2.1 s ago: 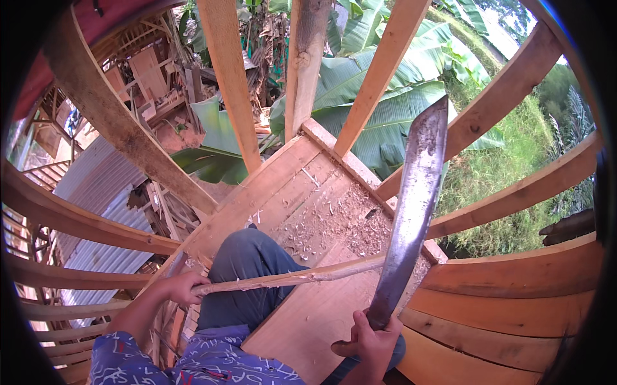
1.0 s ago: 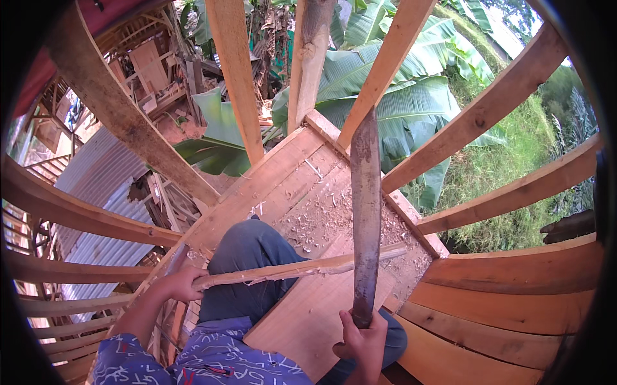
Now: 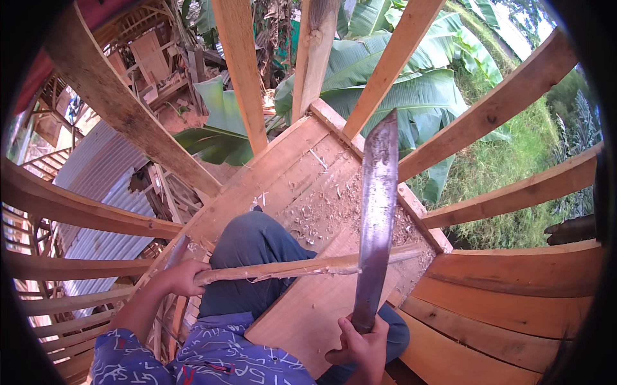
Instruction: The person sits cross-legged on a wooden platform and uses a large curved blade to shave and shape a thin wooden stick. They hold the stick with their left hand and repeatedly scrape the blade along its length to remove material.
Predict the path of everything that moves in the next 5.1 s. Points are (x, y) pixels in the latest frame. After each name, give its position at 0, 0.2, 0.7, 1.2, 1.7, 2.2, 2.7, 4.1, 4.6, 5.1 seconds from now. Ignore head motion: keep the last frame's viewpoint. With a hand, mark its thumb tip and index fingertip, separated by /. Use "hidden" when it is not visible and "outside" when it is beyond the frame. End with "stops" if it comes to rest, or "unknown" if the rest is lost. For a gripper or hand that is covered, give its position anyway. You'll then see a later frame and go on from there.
large curved machete: (376, 238) (417, 237) (298, 255) (367, 232) (435, 222) (432, 222) (431, 239) (420, 229) (420, 226) (387, 227)
right hand: (341, 320)/(347, 322) (364, 320)/(369, 325) (312, 333)/(318, 331) (340, 317)/(345, 318) (367, 307)/(367, 309) (363, 307)/(366, 311) (367, 308)/(368, 314) (355, 305)/(357, 311) (355, 305)/(357, 312) (337, 313)/(340, 315)

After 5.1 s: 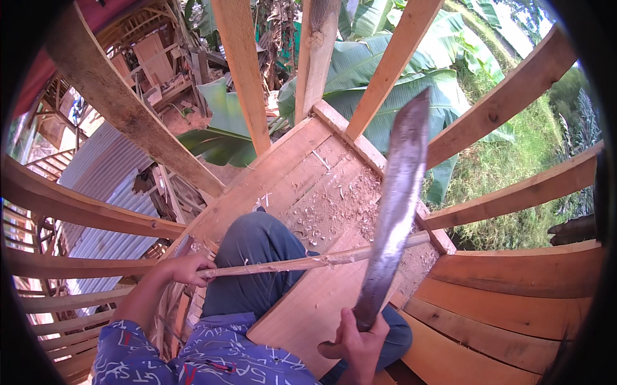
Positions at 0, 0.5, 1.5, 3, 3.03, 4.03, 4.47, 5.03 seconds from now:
large curved machete: (391, 229) (409, 222) (399, 234) (348, 229) (366, 228) (438, 243) (364, 222) (349, 227)
left hand: (204, 287)/(207, 281) (208, 291)/(211, 281) (218, 294)/(210, 280) stops
right hand: (340, 314)/(342, 317) (358, 315)/(362, 318) (350, 326)/(353, 327) (336, 322)/(341, 323) (341, 321)/(345, 323) (375, 311)/(376, 319) (336, 315)/(341, 317) (322, 322)/(327, 323)

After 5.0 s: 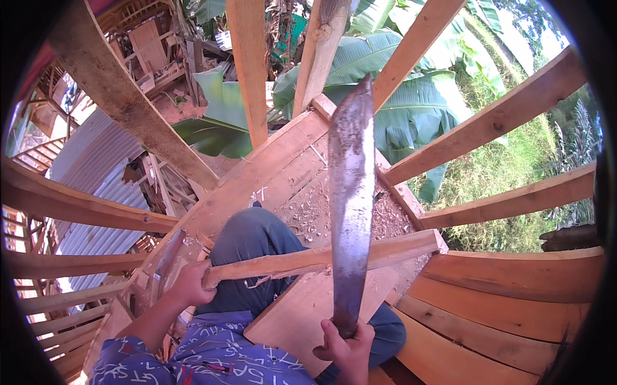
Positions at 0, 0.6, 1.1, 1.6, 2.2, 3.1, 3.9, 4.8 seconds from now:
large curved machete: (351, 226) (380, 252) (394, 260) (412, 271) (363, 259) (321, 313) (338, 312) (333, 304)
thin wooden stick: (320, 259) (319, 252) (313, 244) (363, 268) (378, 278) (378, 279) (370, 284) (349, 272)
left hand: (214, 289)/(207, 275) (217, 286)/(208, 275) (211, 285)/(208, 270) (264, 306)/(262, 285) (253, 331)/(256, 316) (252, 332)/(256, 314) (235, 343)/(237, 323) (214, 338)/(217, 319)
right hand: (323, 322)/(327, 323) (338, 331)/(339, 333) (343, 339)/(344, 341) (354, 337)/(355, 337) (388, 333)/(401, 328) (390, 340)/(406, 343) (409, 323)/(424, 331) (407, 315)/(421, 324)

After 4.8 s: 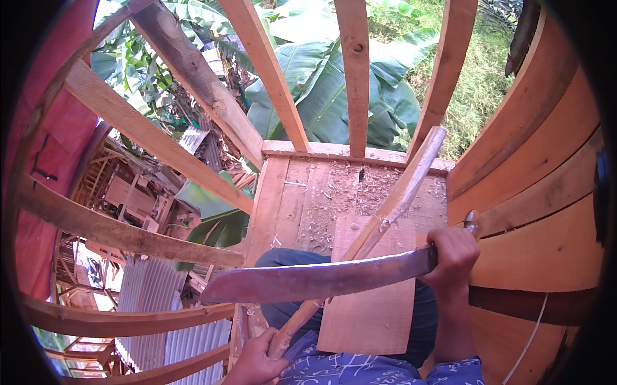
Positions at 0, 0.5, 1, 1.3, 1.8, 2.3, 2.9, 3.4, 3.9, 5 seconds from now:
large curved machete: (342, 278) (337, 278) (322, 263) (327, 239) (328, 236) (322, 243) (309, 229) (332, 256) (338, 235) (349, 229)
thin wooden stick: (359, 248) (352, 253) (337, 249) (342, 249) (342, 235) (341, 237) (359, 224) (349, 221) (361, 221) (364, 227)
left hand: (286, 360)/(283, 345) (280, 359)/(277, 344) (286, 351)/(280, 338) (296, 343)/(292, 329) (298, 335)/(296, 323) (299, 332)/(297, 321) (304, 326)/(303, 313) (304, 329)/(302, 315) (308, 331)/(307, 315) (314, 328)/(310, 307)
right hand: (414, 246)/(435, 244) (408, 250)/(427, 245) (388, 254)/(399, 258) (405, 228)/(414, 236) (400, 241)/(406, 244) (393, 261)/(395, 257) (387, 272)/(395, 275) (406, 252)/(414, 250) (415, 242)/(424, 249) (425, 235)/(430, 236)

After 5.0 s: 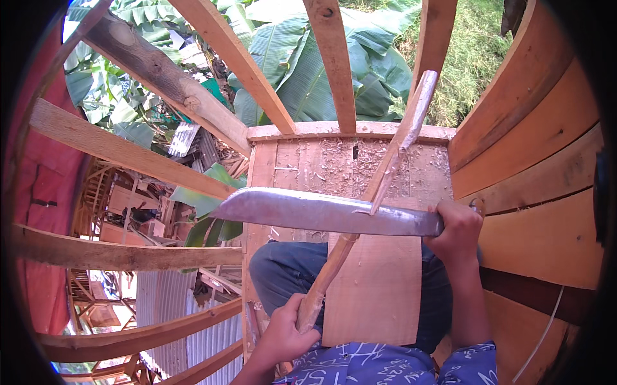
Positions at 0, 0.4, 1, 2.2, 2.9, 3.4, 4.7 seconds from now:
large curved machete: (347, 216) (344, 231) (314, 236) (368, 180) (342, 270) (365, 232) (367, 230)
thin wooden stick: (364, 212) (362, 218) (361, 203) (376, 219) (362, 210) (387, 217) (368, 233)
left hand: (317, 327)/(312, 304) (314, 333)/(313, 314) (313, 331)/(311, 314) (311, 345)/(321, 326) (314, 338)/(317, 317) (316, 346)/(318, 317) (309, 347)/(314, 328)
right hand: (433, 218)/(439, 219) (427, 244)/(432, 239) (409, 264)/(414, 262) (451, 215)/(457, 217) (424, 250)/(436, 256) (458, 227)/(466, 237) (442, 232)/(452, 232)

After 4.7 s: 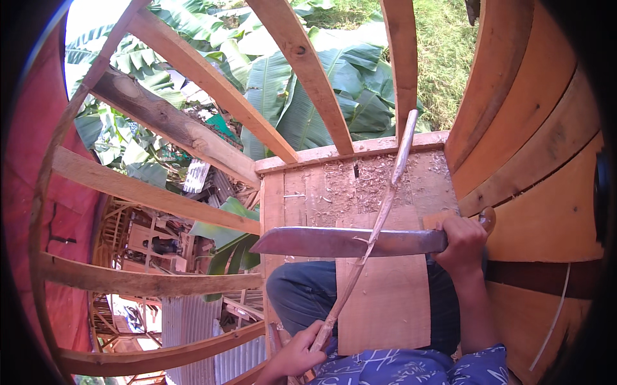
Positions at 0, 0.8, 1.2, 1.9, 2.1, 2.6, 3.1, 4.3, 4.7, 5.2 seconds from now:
large curved machete: (366, 243) (343, 264) (352, 245) (375, 238) (367, 232) (362, 237) (356, 239) (358, 244) (367, 252) (357, 252)
thin wooden stick: (369, 245) (360, 252) (348, 251) (363, 249) (354, 248) (350, 247) (344, 253) (346, 256) (355, 261) (353, 261)
left hand: (324, 356)/(328, 338) (322, 365)/(320, 350) (315, 341)/(320, 328) (325, 332)/(333, 322) (327, 330)/(333, 320) (322, 331)/(329, 322) (309, 331)/(323, 320) (313, 332)/(322, 322) (313, 336)/(323, 323) (315, 339)/(324, 325)
right hand: (439, 234)/(447, 232) (424, 263)/(423, 258) (419, 250)/(419, 246) (432, 231)/(437, 226) (426, 224)/(430, 219) (413, 249)/(421, 246) (410, 263)/(415, 260) (411, 275)/(411, 273) (418, 293)/(417, 289) (404, 306)/(398, 300)

